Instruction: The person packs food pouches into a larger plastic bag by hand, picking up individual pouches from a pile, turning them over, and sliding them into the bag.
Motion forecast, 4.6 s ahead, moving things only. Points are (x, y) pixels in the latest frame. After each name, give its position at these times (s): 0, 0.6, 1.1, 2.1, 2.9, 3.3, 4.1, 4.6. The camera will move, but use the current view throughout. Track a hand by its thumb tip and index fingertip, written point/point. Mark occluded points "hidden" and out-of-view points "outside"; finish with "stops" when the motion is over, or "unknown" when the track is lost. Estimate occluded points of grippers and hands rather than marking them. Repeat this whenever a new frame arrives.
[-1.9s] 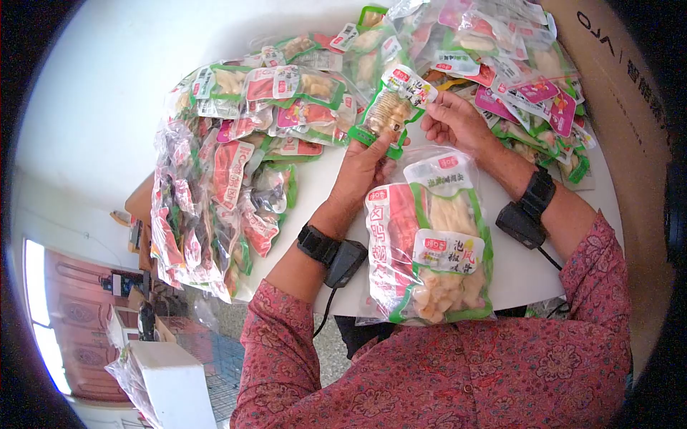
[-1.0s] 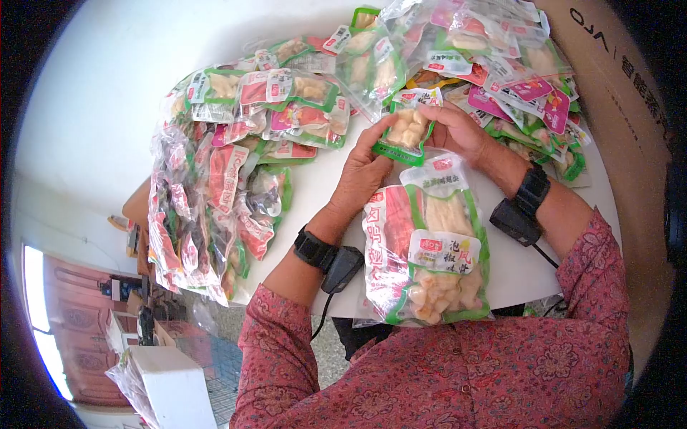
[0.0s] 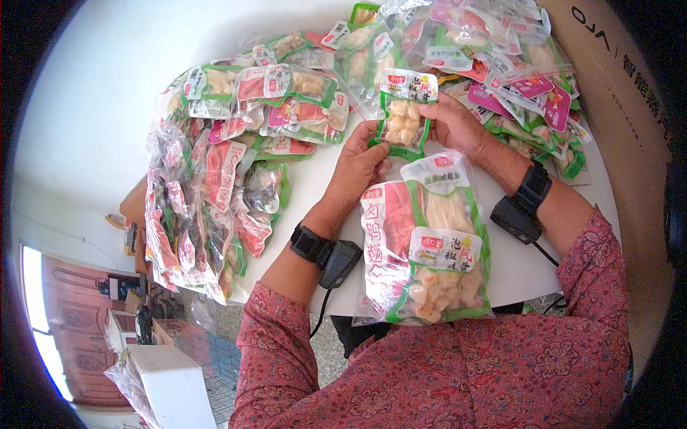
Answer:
green-edged pouch of pale food: (405, 113) (404, 114) (405, 114) (410, 118) (409, 119) (411, 102) (410, 89) (419, 84)
left hand: (389, 143)/(391, 126) (390, 148)/(394, 129) (390, 151)/(394, 131) (391, 154)/(396, 132) (391, 153)/(397, 133) (368, 139)/(372, 126) (391, 107)/(394, 97) (391, 105)/(389, 101)
right hand: (421, 103)/(402, 97) (421, 105)/(402, 99) (420, 107)/(401, 99) (429, 90)/(408, 95) (427, 94)/(409, 101) (437, 86)/(428, 86) (431, 64)/(417, 43) (447, 42)/(437, 39)

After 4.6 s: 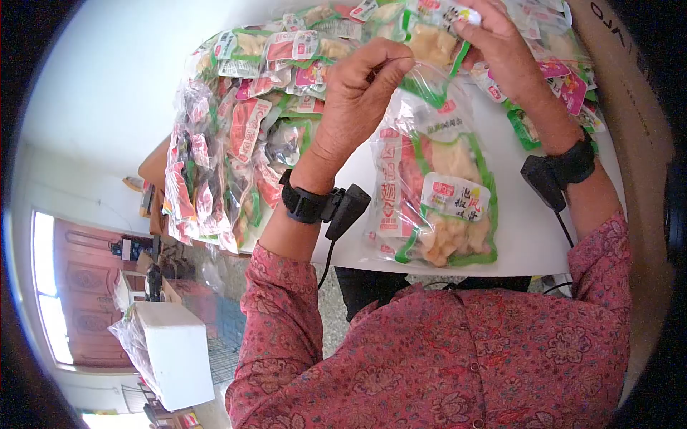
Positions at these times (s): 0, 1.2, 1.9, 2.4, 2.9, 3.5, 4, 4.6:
green-edged pouch of pale food: (434, 48) (434, 170) stops
pink and white snack pouch: hidden hidden hidden (467, 46) (426, 53) (423, 74) (405, 69) (396, 73)
left hand: (408, 63)/(406, 61) (415, 100)/(417, 106) (413, 100)/(418, 109) (395, 85)/(405, 90) (404, 86)/(415, 81) (405, 92)/(408, 60) (393, 78)/(404, 100) (408, 92)/(411, 93)
right hand: (462, 15)/(454, 13) (488, 22)/(485, 16) (478, 82)/(470, 64) (466, 49)/(462, 42) (463, 22)/(466, 29) (448, 41)/(437, 45) (440, 71)/(434, 55) (426, 88)/(425, 84)

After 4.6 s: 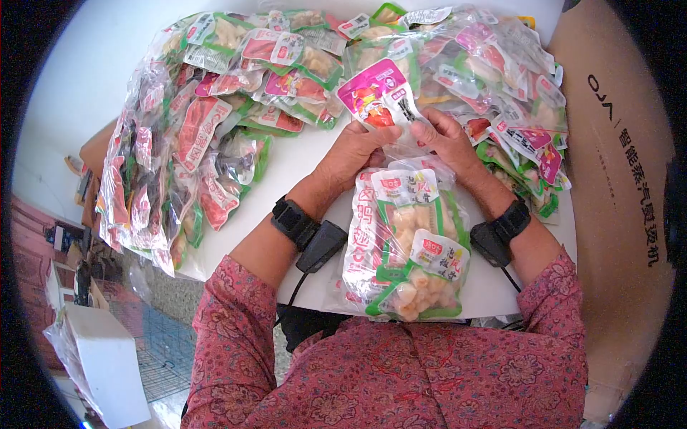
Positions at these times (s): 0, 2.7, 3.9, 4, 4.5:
pink and white snack pouch: (384, 104) hidden (404, 109) (407, 109) (395, 92)
left hand: (396, 129)/(395, 129) (437, 158)/(434, 160) (406, 136)/(406, 137) (408, 140)/(408, 139) (401, 131)/(406, 122)
right hand: (413, 128)/(408, 121) (448, 145)/(440, 144) (427, 113)/(425, 120) (431, 111)/(429, 118) (423, 116)/(418, 107)

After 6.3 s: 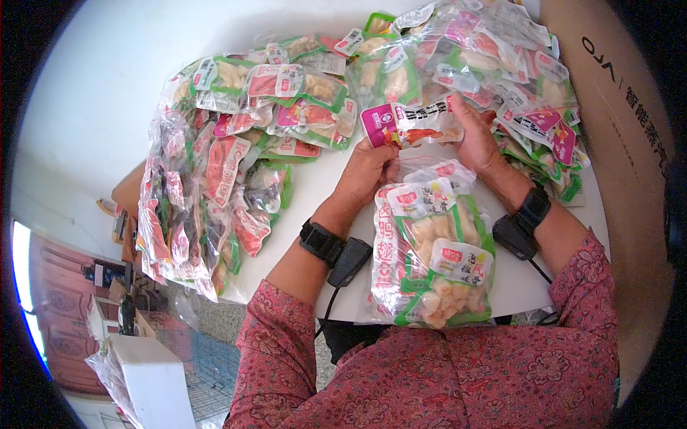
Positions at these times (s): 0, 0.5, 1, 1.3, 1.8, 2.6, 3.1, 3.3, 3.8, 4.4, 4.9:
left hand: (396, 148)/(400, 145) (395, 149)/(398, 148) (395, 149)/(400, 146) (393, 149)/(399, 146) (393, 145)/(398, 145) (360, 119)/(395, 134) (363, 119)/(396, 134) (363, 118)/(394, 132) (387, 129)/(396, 140) (394, 132)/(400, 141) (398, 134)/(403, 133)
right hand: (458, 95)/(438, 103) (455, 98)/(437, 104) (454, 97)/(434, 103) (458, 96)/(436, 104) (457, 95)/(435, 105) (455, 95)/(428, 102) (453, 96)/(429, 103) (454, 96)/(429, 103) (443, 105)/(428, 107) (435, 115)/(421, 110) (421, 137)/(410, 122)

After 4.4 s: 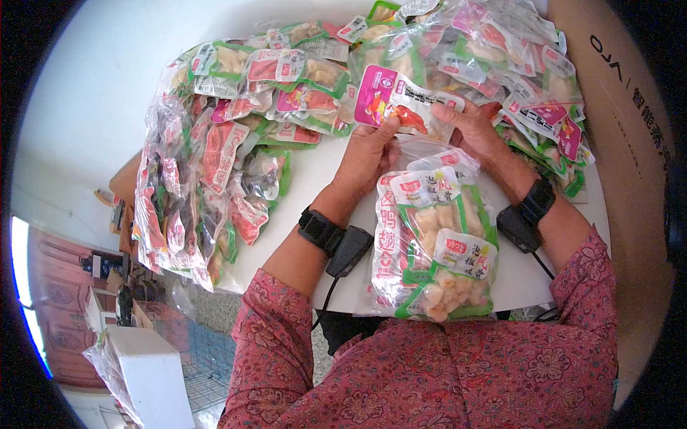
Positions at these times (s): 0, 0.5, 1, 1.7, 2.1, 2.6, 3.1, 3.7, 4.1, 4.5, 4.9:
pink and white snack pouch: (408, 105) (407, 104) (413, 102) (417, 104) (420, 103) (419, 101) (428, 108) (441, 108) (431, 100) (415, 102) (428, 95)
left hand: (398, 119)/(404, 129) (402, 121)/(408, 120) (411, 129)/(415, 122) (411, 140)/(416, 126) (412, 141)/(418, 124) (408, 137)/(414, 121) (399, 125)/(409, 114) (396, 113)/(417, 116) (417, 134)/(415, 124) (410, 124)/(413, 129) (416, 138)/(420, 131)
right hand: (441, 103)/(426, 98) (426, 124)/(415, 110) (431, 113)/(423, 101) (440, 103)/(424, 102) (444, 101)/(430, 98) (441, 101)/(428, 98) (443, 99)/(427, 93) (450, 98)/(444, 91) (447, 93)/(446, 88) (435, 102)/(434, 103) (454, 88)/(446, 91)

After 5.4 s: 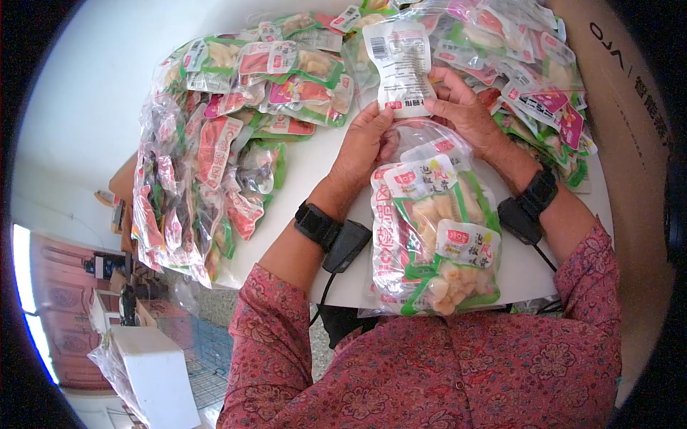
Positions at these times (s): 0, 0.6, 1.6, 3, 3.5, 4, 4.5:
green-edged pouch of pale food: (429, 204) (429, 204) (429, 204) (429, 204) (429, 204) (429, 204) (471, 251)
pink and white snack pouch: (400, 70) (400, 57) (399, 83) (387, 96) (403, 103) (474, 76) (486, 49)
clear zip bag of food pouches: (434, 222) (434, 222) (434, 222) (434, 222) (434, 222) (440, 223) (484, 239)
left hand: (393, 106)/(406, 109) (397, 113)/(411, 106) (380, 98)/(399, 109) (356, 91)/(389, 95) (381, 94)/(402, 104) (426, 124)/(423, 114) (469, 139)/(463, 119)
right hand: (428, 99)/(422, 76) (428, 98)/(417, 90) (440, 81)/(429, 79) (447, 98)/(434, 89) (444, 66)/(430, 69) (495, 15)/(486, 5) outside

